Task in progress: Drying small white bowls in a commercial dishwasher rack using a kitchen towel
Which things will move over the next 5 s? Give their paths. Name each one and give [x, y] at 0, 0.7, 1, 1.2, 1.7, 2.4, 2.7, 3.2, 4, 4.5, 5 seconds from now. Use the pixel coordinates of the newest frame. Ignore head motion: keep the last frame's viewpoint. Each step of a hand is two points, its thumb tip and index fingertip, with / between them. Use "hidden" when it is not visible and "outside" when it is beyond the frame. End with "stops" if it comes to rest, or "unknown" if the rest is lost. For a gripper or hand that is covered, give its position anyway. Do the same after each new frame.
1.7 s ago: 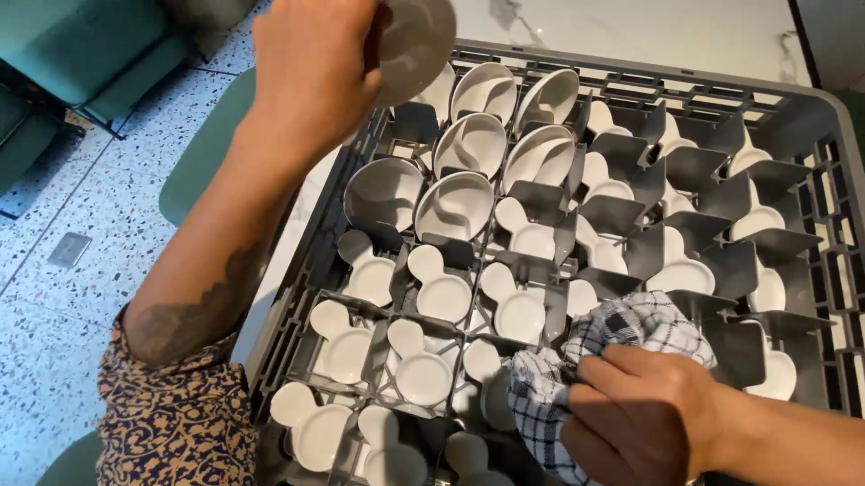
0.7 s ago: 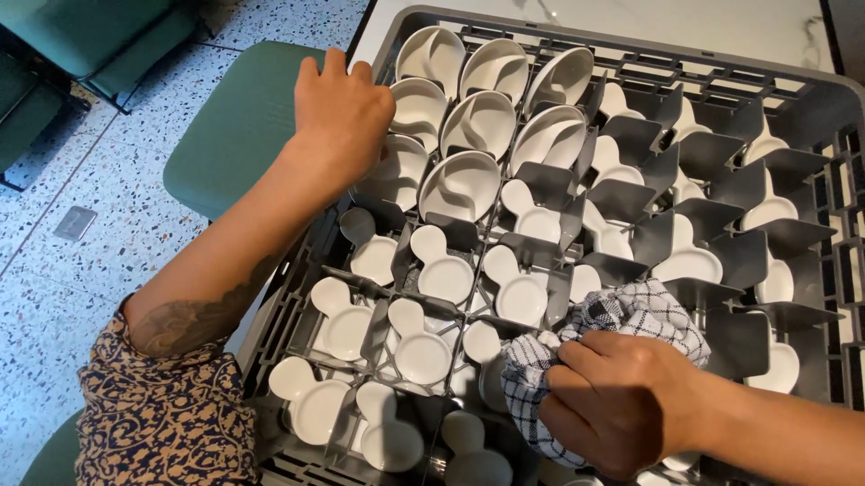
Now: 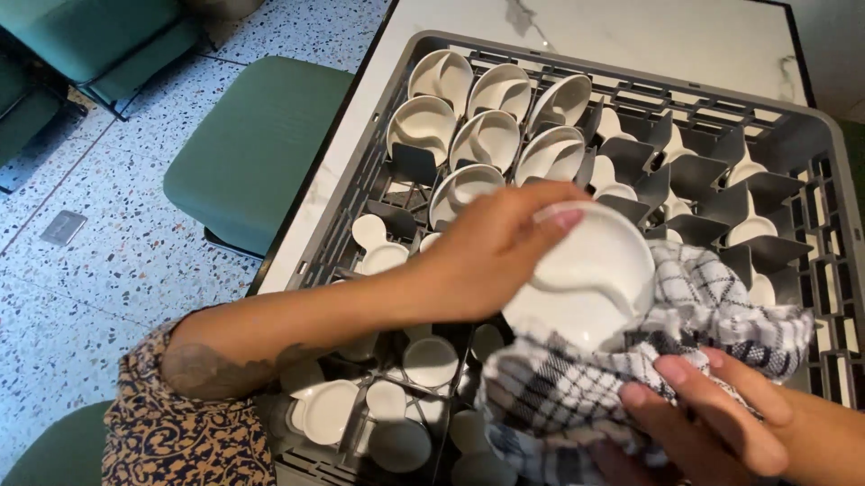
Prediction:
black-and-white checkered towel: [642, 358] [617, 330] [607, 364] [603, 366] [606, 368] [605, 361] [602, 360] [595, 335] [588, 334] [595, 349] [605, 352]
white divided bowl: [581, 274] [561, 289] [521, 197] [433, 106] [417, 182] [403, 177] stops
small white handled dish: [462, 270] [462, 270] [462, 270] [462, 270] [462, 270] [462, 270] [462, 270] [520, 252] [535, 289] [467, 264] [467, 265]
left hand: [573, 215]/[597, 228] [572, 256]/[578, 254] [495, 168]/[525, 145] [413, 92]/[427, 65] [416, 157]/[403, 129] [443, 276]/[424, 255] [449, 247]/[434, 257] [542, 290]/[543, 256] [546, 258]/[580, 251] [455, 250]/[458, 255] [423, 248]/[470, 257]
right hand: [622, 460]/[597, 442] [573, 378]/[607, 392] [556, 398]/[607, 451] [534, 439]/[576, 451] [532, 431]/[577, 454] [524, 423]/[558, 431] [528, 428]/[569, 440] [608, 384]/[571, 387] [542, 376]/[548, 375] [497, 442]/[538, 451] [504, 451]/[513, 443]

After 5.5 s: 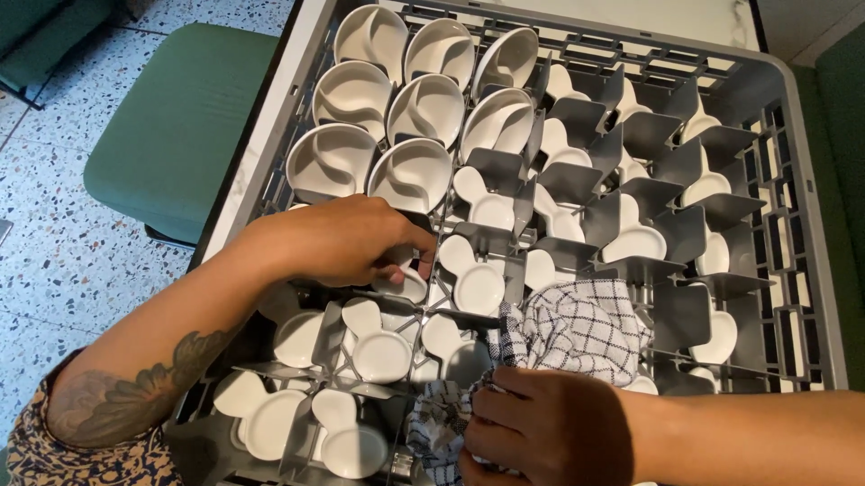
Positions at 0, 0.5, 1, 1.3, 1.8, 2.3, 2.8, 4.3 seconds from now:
black-and-white checkered towel: [561, 340] [552, 341] [550, 341] [553, 340] [561, 338] [524, 325] [561, 342] [580, 343]
small white handled dish: [294, 215] [294, 215] [294, 215] [294, 215] [326, 259] [409, 304] [483, 341] [318, 241]
left hand: [394, 276]/[420, 277] [374, 244]/[388, 254] [349, 225]/[419, 210] [308, 155]/[274, 166] [319, 214]/[317, 220] [424, 335]/[401, 343] [476, 323]/[438, 342] [368, 346]/[334, 334]
right hand: [457, 467]/[468, 448] [445, 425]/[492, 447] [446, 432]/[486, 448] [452, 422]/[494, 448] [454, 443]/[495, 448] [449, 412]/[438, 417] [507, 401]/[532, 424] [473, 452]/[516, 448]

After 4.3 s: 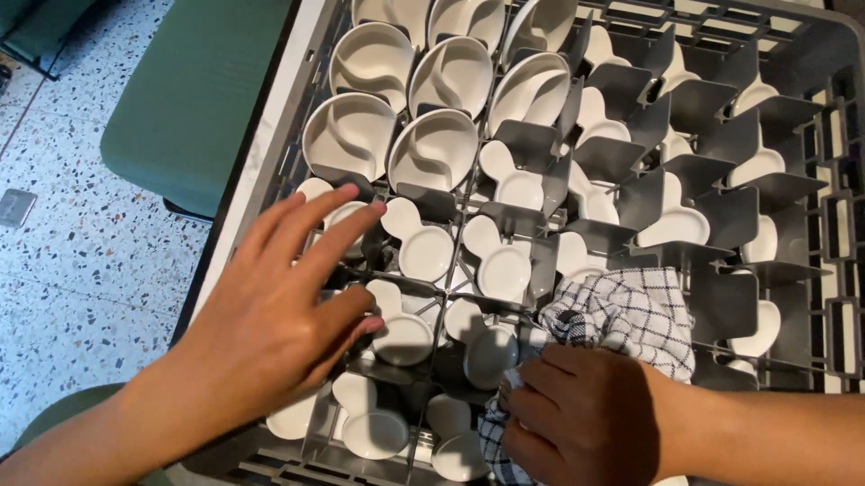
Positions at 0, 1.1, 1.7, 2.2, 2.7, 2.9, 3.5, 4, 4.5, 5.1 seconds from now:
black-and-white checkered towel: [615, 331] [601, 362] [609, 354] [648, 363] [599, 354] [596, 356] [604, 321] [643, 357] [530, 364] [556, 385]
small white handled dish: [399, 331] [410, 333] [469, 364] [434, 334] [390, 357] [404, 358] stops
small white handled dish: [482, 346] [482, 346] [482, 346] [482, 346] [482, 346] [482, 346] [492, 350] [525, 319] [477, 311] [518, 316]
left hand: [388, 329]/[352, 315] [347, 295]/[393, 275] [487, 330]/[497, 332] [438, 288]/[458, 258] [352, 313]/[418, 264] [340, 280]/[409, 221] [471, 323]/[476, 305] [493, 254]/[490, 270] [481, 260]/[511, 286] [493, 280]/[478, 288]
right hand: [498, 440]/[542, 437] outside/[547, 391] [484, 413]/[493, 418] [513, 450]/[618, 412] [541, 387]/[582, 341] [548, 386]/[580, 337] [602, 377]/[654, 270] [674, 441]/[692, 330] [529, 323]/[549, 327] [622, 357]/[642, 377]

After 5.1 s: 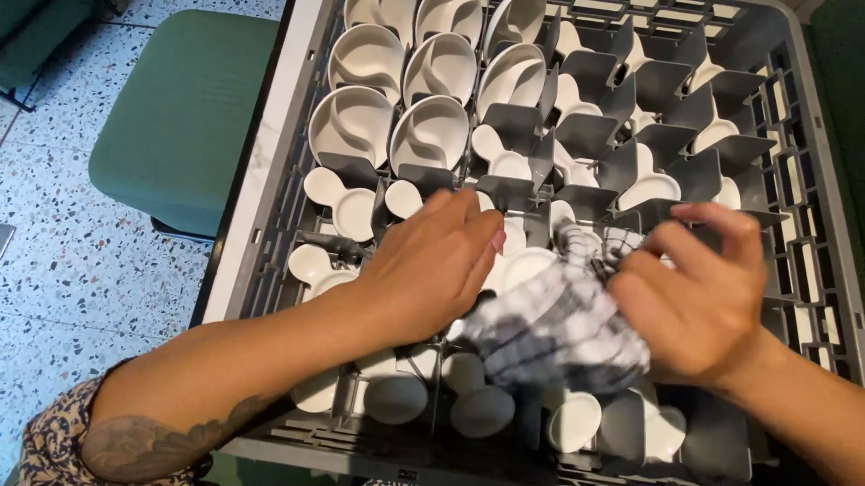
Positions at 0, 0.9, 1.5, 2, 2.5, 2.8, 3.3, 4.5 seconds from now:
black-and-white checkered towel: [561, 321] [705, 222] [667, 204] [551, 273] [641, 223] [723, 197] [757, 199] [602, 243]
small white handled dish: [520, 270] [498, 309] stops
small white handled dish: [504, 229] [504, 229] [506, 238] [522, 221] [523, 192] [505, 232] [493, 200] [493, 200]
small white handled dish: [573, 327] [573, 327] [573, 327] [573, 327] [573, 327] [573, 327] [573, 327] [551, 226]
left hand: [495, 241]/[481, 253] [514, 242]/[520, 230] [479, 210]/[491, 202] [521, 169]/[488, 211] [497, 121]/[472, 157] [508, 189]/[484, 189] [554, 245]/[555, 238] [563, 220]/[537, 236]
right hand: [615, 284]/[634, 306] [675, 278]/[727, 193] [678, 219]/[741, 151] [547, 276]/[542, 223] [664, 209]/[671, 171] [735, 181]/[775, 131] [749, 187]/[777, 149] [567, 292]/[590, 262]

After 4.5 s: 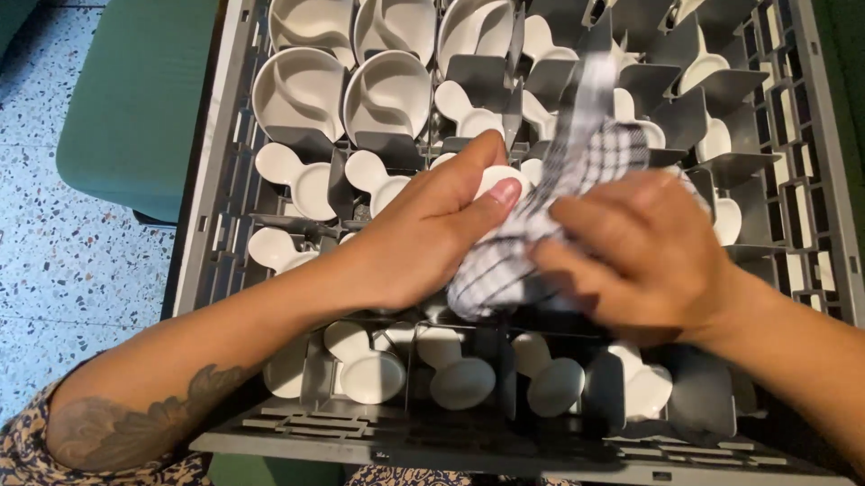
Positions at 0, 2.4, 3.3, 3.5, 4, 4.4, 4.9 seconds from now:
black-and-white checkered towel: [568, 203] [672, 123] [583, 258] [757, 154] [773, 101] [754, 101] [699, 137]
small white handled dish: [532, 173] [541, 209] [543, 240] [543, 250] [575, 201] [542, 205] [542, 205]
small white handled dish: [507, 189] [545, 295] stops
left hand: [519, 181]/[494, 201] [480, 197]/[478, 235] [522, 279]/[526, 325] [470, 218]/[487, 230] [539, 166]/[540, 160] [531, 183]/[554, 166] [459, 252]/[446, 235]
right hand: [533, 259]/[556, 225] [765, 115]/[722, 66] [593, 292]/[626, 290] [853, 201]/[817, 182] outside outside [814, 136]/[768, 62]

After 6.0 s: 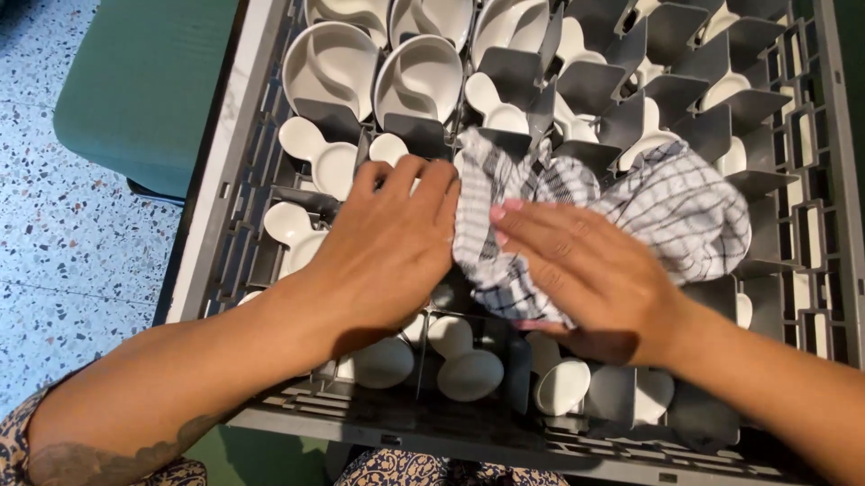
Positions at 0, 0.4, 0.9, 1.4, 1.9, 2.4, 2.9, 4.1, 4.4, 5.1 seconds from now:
black-and-white checkered towel: [601, 223] [599, 223] [622, 223] [758, 180] [749, 177] [738, 176] [715, 148] [701, 195] [624, 221] [617, 205]
small white handled dish: [514, 269] [535, 264] [575, 253] [503, 255] [490, 277] stops
small white handled dish: [465, 366] [465, 366] [465, 366] [465, 366] [465, 366] [470, 370] [522, 225] [482, 352] [471, 380] hidden
left hand: [440, 212]/[448, 203] [460, 231]/[478, 231] [538, 223]/[546, 206] [457, 262]/[457, 221] [431, 270]/[474, 246] [480, 351]/[507, 284] [486, 225]/[477, 225] [431, 345]/[440, 335] [450, 373]/[422, 373] [590, 360]/[578, 351]
right hand: [517, 283]/[508, 239] [531, 296]/[539, 230] [573, 246]/[588, 245] outside [786, 125]/[772, 134] [750, 151]/[746, 154] [768, 223]/[761, 227] [750, 220]/[762, 238] [663, 267]/[672, 258] [632, 227]/[674, 225]

